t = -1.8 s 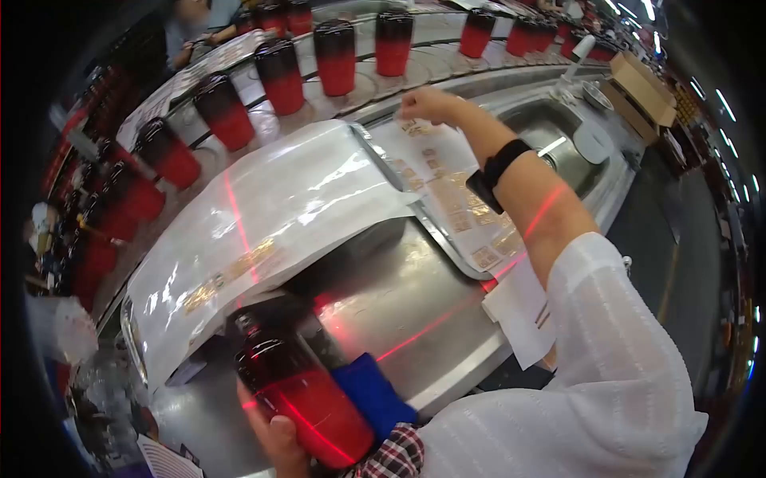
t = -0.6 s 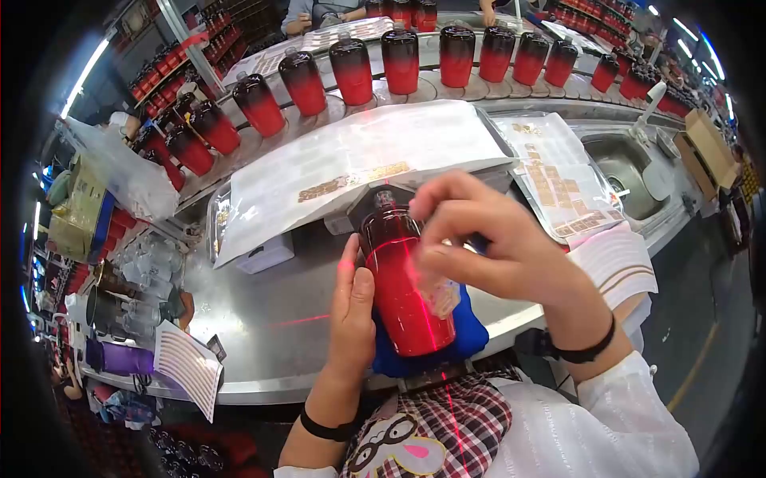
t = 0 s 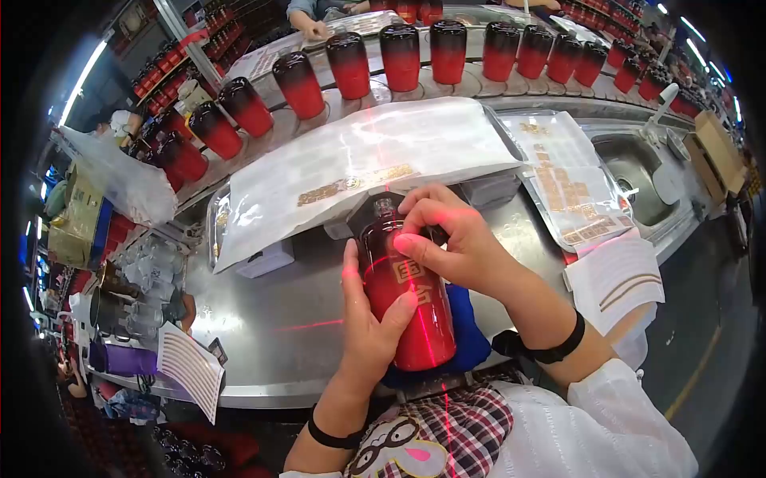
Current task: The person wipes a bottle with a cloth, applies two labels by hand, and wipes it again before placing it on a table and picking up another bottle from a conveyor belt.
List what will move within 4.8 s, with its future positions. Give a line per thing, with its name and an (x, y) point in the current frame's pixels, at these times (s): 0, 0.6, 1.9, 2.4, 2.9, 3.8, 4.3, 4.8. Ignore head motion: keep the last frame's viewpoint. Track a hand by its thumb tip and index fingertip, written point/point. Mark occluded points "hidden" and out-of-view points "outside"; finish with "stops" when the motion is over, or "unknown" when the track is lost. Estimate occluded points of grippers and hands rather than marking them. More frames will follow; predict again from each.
left hand: (410, 293)/(358, 245) (401, 292)/(354, 243) (387, 282)/(353, 239) (384, 275)/(359, 233) (377, 273)/(357, 234) (398, 285)/(354, 237) stops
right hand: (399, 249)/(408, 239) (395, 245)/(410, 235) (393, 243)/(410, 234) (394, 244)/(409, 235) (394, 242)/(409, 233) (395, 239)/(410, 232) (396, 241)/(412, 232) (422, 209)/(414, 189)

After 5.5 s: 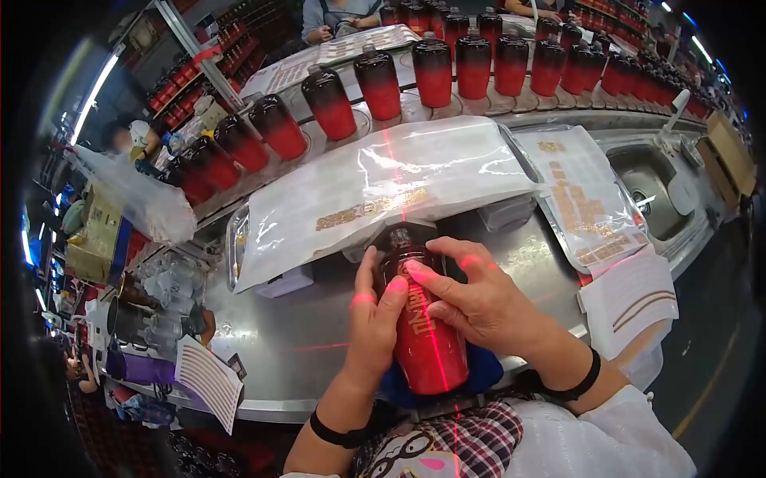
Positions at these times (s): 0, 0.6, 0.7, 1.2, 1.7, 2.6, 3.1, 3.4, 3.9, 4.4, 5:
dark green squeegee: hidden hidden hidden hidden (418, 248) (469, 266) (453, 269) (456, 254) (461, 320) (471, 306) (475, 311)
left hand: (398, 280)/(382, 250) (398, 274)/(391, 251) (396, 274)/(391, 249) (416, 309)/(372, 261) (402, 277)/(389, 254) (421, 309)/(414, 258) (423, 320)/(420, 274) (416, 324)/(409, 281) (389, 337)/(378, 299) (415, 355)/(406, 316) (445, 343)/(447, 297)
right hand: (431, 311)/(415, 268) (431, 301)/(417, 260) (430, 300)/(417, 262) (434, 296)/(417, 263) (414, 263)/(410, 238) (462, 253)/(460, 237) (450, 257)/(454, 247) (452, 266)/(455, 247) (452, 335)/(450, 313) (463, 293)/(464, 285) (465, 298)/(466, 289)

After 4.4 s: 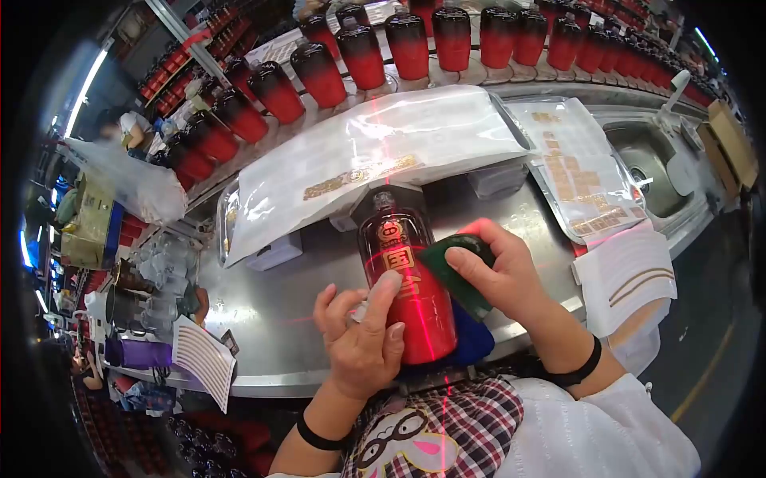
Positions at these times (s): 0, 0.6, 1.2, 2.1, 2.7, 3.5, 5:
dark green squeegee: (457, 270) (462, 276) (464, 263) (449, 252) (449, 254) (442, 280) (392, 267)
left hand: (399, 321)/(388, 280) (430, 309)/(429, 258) (392, 323)/(374, 285) (402, 293)/(389, 249) (385, 290)/(371, 250) (415, 328)/(393, 280) (373, 262)/(359, 215)
right hand: (448, 256)/(450, 248) (451, 261)/(453, 253) (455, 251)/(460, 243) (442, 235)/(443, 234) (444, 237)/(446, 235) (436, 266)/(437, 259) (425, 286)/(415, 276)

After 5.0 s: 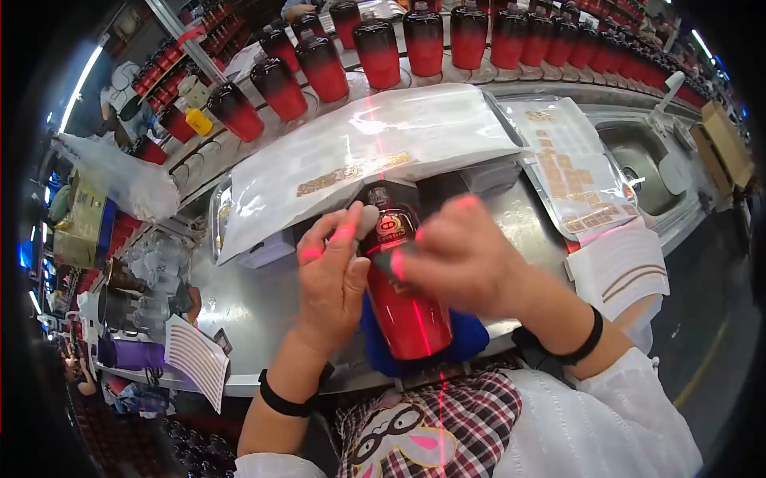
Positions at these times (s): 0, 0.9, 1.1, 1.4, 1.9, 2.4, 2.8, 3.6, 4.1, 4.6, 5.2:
red and black bottle: (401, 277) (400, 277) (400, 277) (400, 277) (400, 277) (400, 277) (400, 277) (400, 277) (400, 277) (400, 277) (337, 273)
large white decal sheet: (357, 149) (352, 155) (349, 152) (355, 152) (348, 152) (353, 149) (348, 149) (308, 166) stops
small gold text label: hidden hidden hidden hidden hidden hidden hidden (445, 101) (309, 246) (329, 327) (334, 323)
left hand: (370, 257)/(355, 209) (295, 233)/(301, 207) (278, 204)/(297, 188) (286, 201)/(307, 181) (341, 212)/(346, 192) (330, 224)/(346, 185) (326, 224)/(340, 189) (244, 271)/(248, 253) (318, 271)/(306, 245) (324, 339)/(321, 336) (325, 319)/(300, 286)
right hand: (422, 280)/(413, 270) (506, 158)/(467, 138) (499, 171)/(473, 167) (502, 138)/(472, 139) (442, 180)/(419, 182) (443, 164)/(435, 166) (455, 151)/(448, 153) (439, 106)/(450, 104) (325, 274)/(307, 259) (353, 334)/(353, 328) (349, 323)/(358, 312)

